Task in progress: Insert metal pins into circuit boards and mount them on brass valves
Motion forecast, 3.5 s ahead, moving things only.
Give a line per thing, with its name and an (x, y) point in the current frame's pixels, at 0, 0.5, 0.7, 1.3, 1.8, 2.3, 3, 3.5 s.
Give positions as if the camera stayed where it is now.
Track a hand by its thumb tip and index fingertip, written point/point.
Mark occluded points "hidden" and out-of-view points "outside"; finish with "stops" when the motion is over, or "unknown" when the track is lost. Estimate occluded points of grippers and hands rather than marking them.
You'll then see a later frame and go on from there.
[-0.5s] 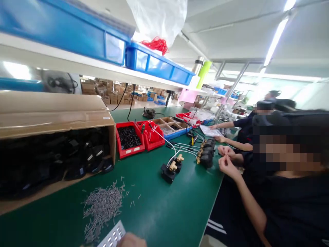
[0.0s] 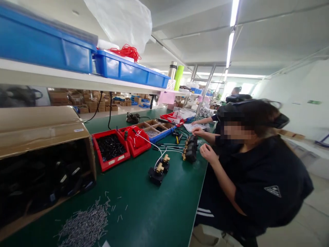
black tweezers: hidden outside (126, 198) (119, 208) outside outside outside hidden
right hand: (181, 160)/(175, 163) outside (124, 205)/(123, 204) (123, 212)/(123, 214) outside outside outside outside

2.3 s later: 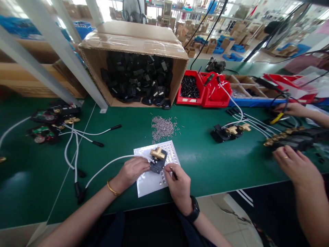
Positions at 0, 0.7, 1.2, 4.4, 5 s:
black valve assembly with brass fitting and white cable: (158, 160) (159, 160) (161, 162) (207, 137) (207, 137)
black valve assembly with circuit board, brass fitting and white cable: (44, 134) (44, 134) (44, 134) (144, 165) (142, 158)
left hand: (148, 169)/(150, 167) (152, 166)/(153, 165) (154, 167)/(154, 167) (143, 153)/(154, 147) (151, 168)/(137, 147)
right hand: (168, 170)/(165, 171) (168, 172)/(167, 158) (166, 169)/(161, 152) (136, 153)/(131, 168) unknown

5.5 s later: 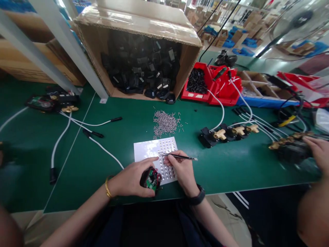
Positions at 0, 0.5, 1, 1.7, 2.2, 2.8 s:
black valve assembly with circuit board, brass fitting and white cable: (152, 180) (153, 174) (152, 173) (147, 150) stops
black tweezers: (178, 156) (177, 151) (178, 151) (171, 151) (170, 150) (170, 148)
left hand: (155, 197)/(160, 165) (157, 189)/(159, 150) (157, 189)/(158, 151) (153, 161)/(144, 140) stops
right hand: (171, 154)/(170, 156) (167, 149)/(168, 152) (167, 150)/(168, 152) (165, 150)/(164, 151) (163, 148)/(163, 149) (162, 147)/(162, 147)

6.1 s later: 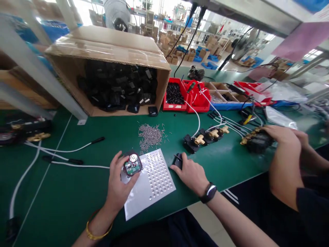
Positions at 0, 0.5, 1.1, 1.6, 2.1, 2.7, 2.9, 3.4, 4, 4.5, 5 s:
black valve assembly with circuit board, brass fitting and white cable: (132, 165) (143, 170) (145, 168) (137, 163) (138, 166) (144, 176) stops
black plastic cover: (178, 162) (165, 161) (143, 168) (134, 162) (137, 166) hidden hidden hidden hidden hidden hidden
black tweezers: (178, 158) hidden hidden (151, 161) (154, 163) (178, 148) (172, 134) (172, 144) (169, 166) (165, 171) (160, 176)
left hand: (136, 171)/(128, 157) (148, 178)/(145, 160) (148, 176)/(141, 153) (127, 155)/(134, 150) (135, 166)/(129, 145) (126, 132)/(129, 133) (139, 127)/(137, 127) (134, 125)/(135, 126) (132, 172)/(130, 172) (134, 175)/(135, 178) (131, 180)/(136, 176)
right hand: (174, 163)/(183, 157) (170, 157)/(163, 154) (144, 169)/(144, 154) (136, 168)/(138, 161) (141, 173)/(141, 160) (172, 151)/(169, 149) (169, 139)/(171, 138) (166, 147)/(164, 146) (158, 168)/(158, 168) (159, 169)/(157, 170) (159, 173)/(154, 170)

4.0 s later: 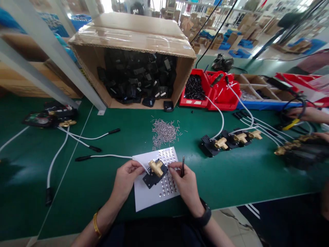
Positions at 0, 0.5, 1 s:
black tweezers: (182, 168) (179, 172) (172, 176)
left hand: (144, 167)/(142, 167) (146, 171)/(146, 174) (143, 176)/(148, 173)

